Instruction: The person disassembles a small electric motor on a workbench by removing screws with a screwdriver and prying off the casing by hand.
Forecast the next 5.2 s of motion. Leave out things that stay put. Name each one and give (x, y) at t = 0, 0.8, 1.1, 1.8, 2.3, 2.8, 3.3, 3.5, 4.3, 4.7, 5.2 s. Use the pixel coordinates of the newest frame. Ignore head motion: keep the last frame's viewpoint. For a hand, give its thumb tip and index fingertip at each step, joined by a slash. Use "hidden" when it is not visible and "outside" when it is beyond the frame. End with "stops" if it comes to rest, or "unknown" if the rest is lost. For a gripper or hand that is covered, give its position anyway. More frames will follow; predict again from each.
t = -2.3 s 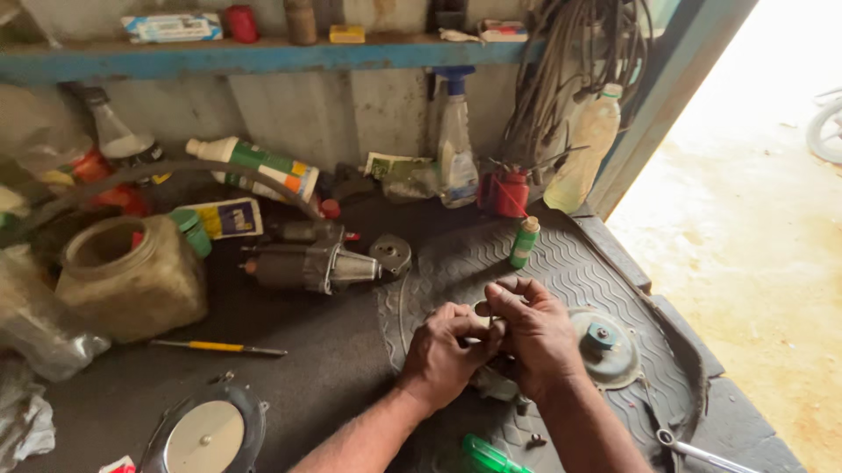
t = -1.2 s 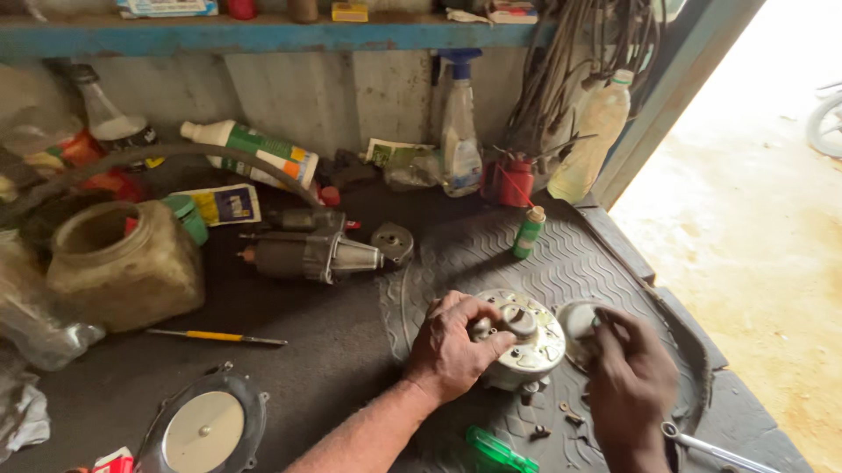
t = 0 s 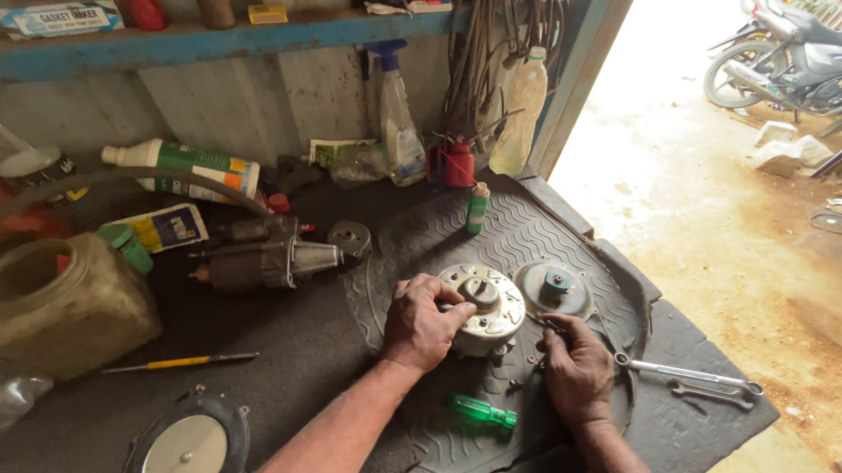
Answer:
round metal motor housing: (479, 309) (479, 309) (479, 309) (479, 309) (479, 309) (479, 309) (479, 309) (479, 309) (478, 326) (474, 333) (480, 332)
small metal hex key: (542, 322) (547, 323) (546, 327) (545, 325) (541, 323) (545, 323) (545, 353) (543, 340) (528, 331) (517, 345) (516, 349)
left hand: (472, 309)/(457, 304) (468, 309)/(460, 299) (479, 310)/(456, 306) (477, 307)/(457, 302) (479, 308)/(458, 304) (474, 295)/(463, 295) (529, 399)/(525, 365) (493, 352)/(476, 311) (493, 376)/(433, 300) (498, 383)/(435, 311) (504, 382)/(435, 310)
right hand: (549, 331)/(546, 318) (552, 334)/(549, 321) (553, 333)/(550, 319) (552, 335)/(549, 321) (552, 334)/(548, 320) (553, 332)/(549, 319) (568, 326)/(561, 310) (570, 315)/(564, 296) (538, 343)/(530, 324) (525, 359)/(527, 342) (521, 352)/(524, 343)

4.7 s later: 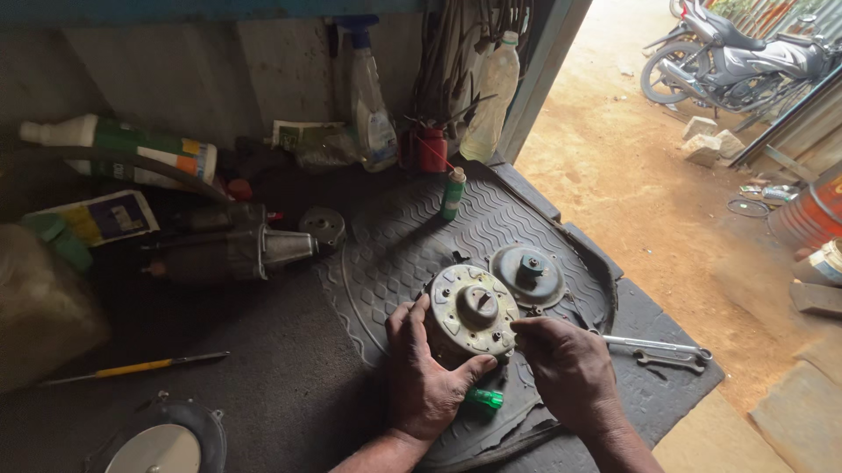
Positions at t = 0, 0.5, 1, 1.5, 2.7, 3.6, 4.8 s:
left hand: (493, 364)/(428, 296) (499, 363)/(428, 294) (495, 364)/(426, 296) (498, 365)/(429, 297) (496, 364)/(428, 295) (497, 364)/(429, 296) (502, 329)/(506, 312)
right hand: (517, 339)/(518, 323) (514, 333)/(517, 323) (514, 328)/(512, 318) (508, 326)/(505, 321) (509, 329)/(507, 316) (513, 327)/(517, 328) (533, 353)/(545, 324)

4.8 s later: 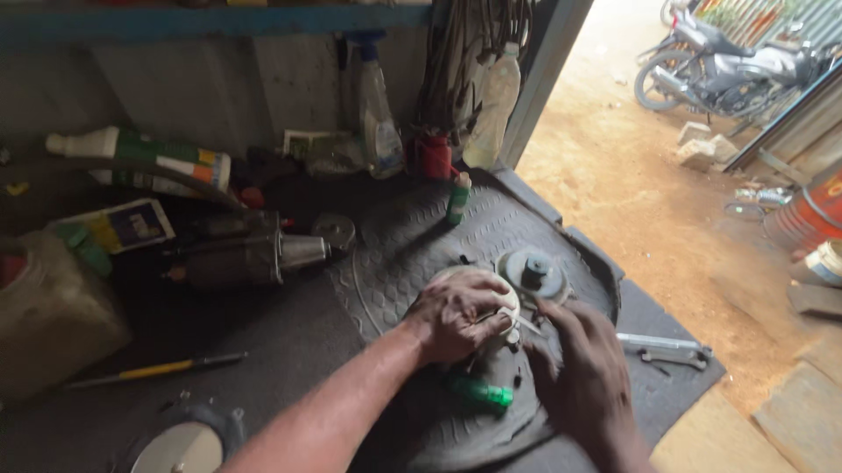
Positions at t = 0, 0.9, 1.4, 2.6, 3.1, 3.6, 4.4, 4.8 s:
round metal motor housing: (476, 300) (489, 302) (488, 303) (490, 298) (484, 295) (485, 289) (493, 294) (502, 298)
green-handled screwdriver: (483, 392) (572, 366) (566, 355) (561, 331) (552, 308) (545, 279) (552, 326) (570, 327)
left hand: (508, 323)/(511, 307) (507, 316)/(510, 309) (511, 317)/(513, 311) (522, 351)/(511, 307) (509, 343)/(506, 313) (523, 332)/(511, 308) (529, 333)/(520, 305) (532, 352)/(527, 311)
right hand: (538, 346)/(549, 318) (566, 378)/(572, 357) (566, 375)/(568, 355) (608, 323)/(601, 318) (571, 279)/(565, 273) (546, 256)/(539, 259) (580, 342)/(577, 349) (623, 310)/(606, 303)

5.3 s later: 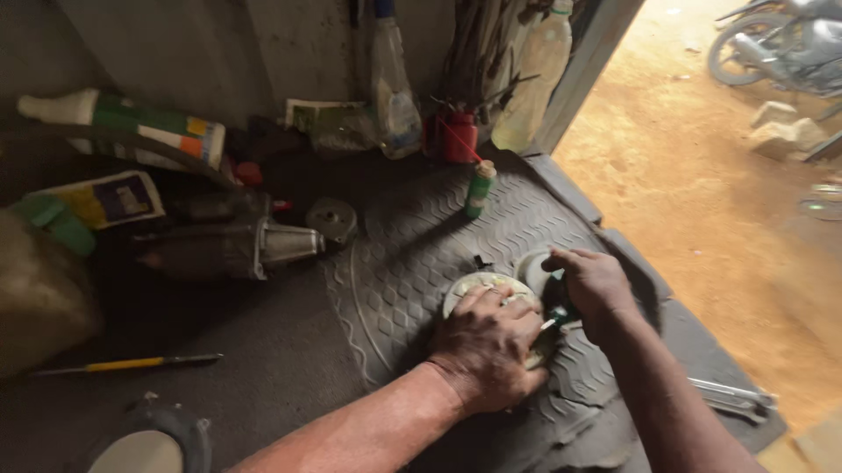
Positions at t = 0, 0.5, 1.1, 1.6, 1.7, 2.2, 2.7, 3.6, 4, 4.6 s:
round metal motor housing: (493, 315) (492, 330) (501, 333) (513, 336) (510, 334) (486, 338) stops
green-handled screwdriver: (560, 315) (559, 333) hidden hidden hidden (562, 464) (525, 447) hidden hidden hidden
small metal hex key: hidden hidden hidden hidden hidden hidden hidden (525, 272) (528, 277) (534, 286)
left hand: (544, 376)/(536, 325) (513, 387)/(453, 290) (462, 343)/(428, 315) (475, 320)/(463, 313) (473, 281)/(468, 290) (508, 392)/(511, 377) (516, 445)/(517, 432) (518, 278)/(515, 269) (510, 282)/(510, 273) (512, 285)/(513, 275)
right hand: (559, 252)/(548, 266) (540, 344)/(548, 326) (536, 331)/(532, 324) (565, 315)/(571, 330) (562, 337)/(560, 352) (562, 368)/(544, 379) (545, 394)/(517, 406) (564, 370)/(558, 357) (546, 384)/(554, 361) (551, 387)/(561, 363)

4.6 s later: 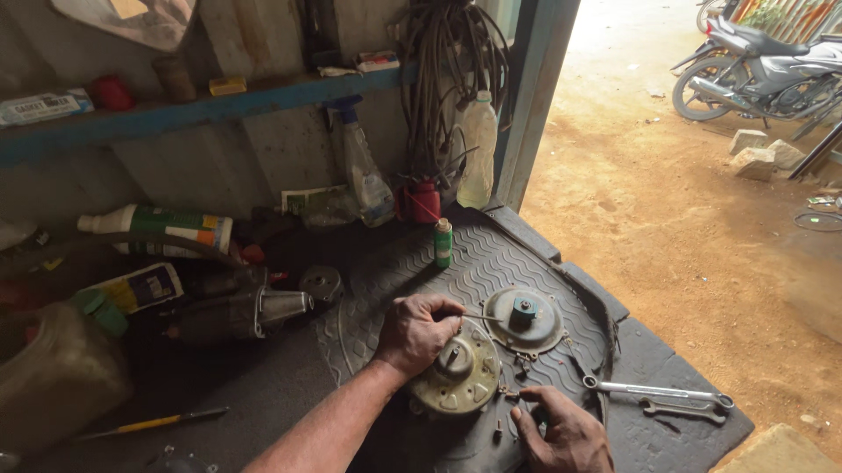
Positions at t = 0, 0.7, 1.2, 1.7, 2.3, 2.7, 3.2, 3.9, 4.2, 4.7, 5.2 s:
round metal motor housing: (455, 372) (455, 372) (455, 372) (455, 372) (455, 372) (452, 378) (458, 379) (472, 359) (476, 362) (466, 338) (471, 352)
green-handled screwdriver: hidden hidden hidden (515, 365) (501, 356) (483, 349) (488, 339) (472, 315) (473, 311) hidden hidden
left hand: (459, 317)/(461, 309) (462, 322)/(465, 316) (458, 325)/(459, 319) (459, 326)/(460, 320) (457, 326)/(457, 322) (455, 324)/(455, 318) (453, 324)/(456, 324) (499, 397)/(450, 296) (494, 393)/(452, 294) (472, 346)/(449, 294) (480, 356)/(457, 301)
right hand: (513, 409)/(522, 386) (514, 408)/(522, 382) (511, 417)/(521, 378) (516, 375)/(517, 357) (504, 363)/(502, 346) (489, 324)/(501, 346) (488, 325)/(501, 338) (470, 322)/(485, 322) (473, 320)/(488, 319) (473, 336)/(464, 315) (516, 347)/(514, 335)

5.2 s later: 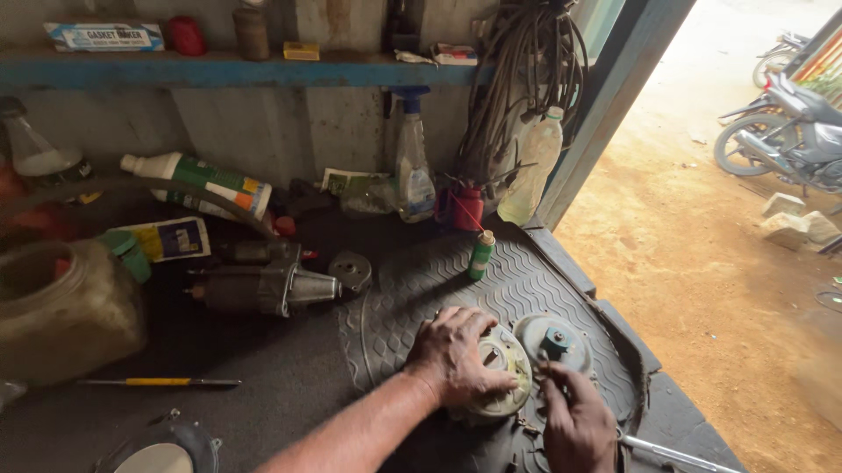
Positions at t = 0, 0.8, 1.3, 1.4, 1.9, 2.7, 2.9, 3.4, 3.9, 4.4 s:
round metal motor housing: (497, 374) (451, 370) (438, 369) (444, 369) (447, 375) (446, 378) (446, 377) (447, 375) stops
small metal hex key: hidden hidden (509, 418) (509, 406) (499, 378) (481, 367) hidden hidden hidden hidden
left hand: (513, 382)/(493, 320) (424, 366)/(422, 335) (410, 339)/(408, 314) (420, 347)/(413, 317) (433, 362)/(422, 318) (427, 352)/(424, 319) (426, 352)/(425, 319) (427, 349)/(428, 323) stops
right hand: (547, 379)/(544, 365) (514, 405)/(503, 396) (512, 423)/(501, 415) (516, 412)/(503, 412) (511, 377)/(511, 379) (489, 368)/(492, 361) (499, 370)/(492, 360) (496, 363)/(494, 352) (500, 364)/(497, 351) (495, 368)/(492, 356)

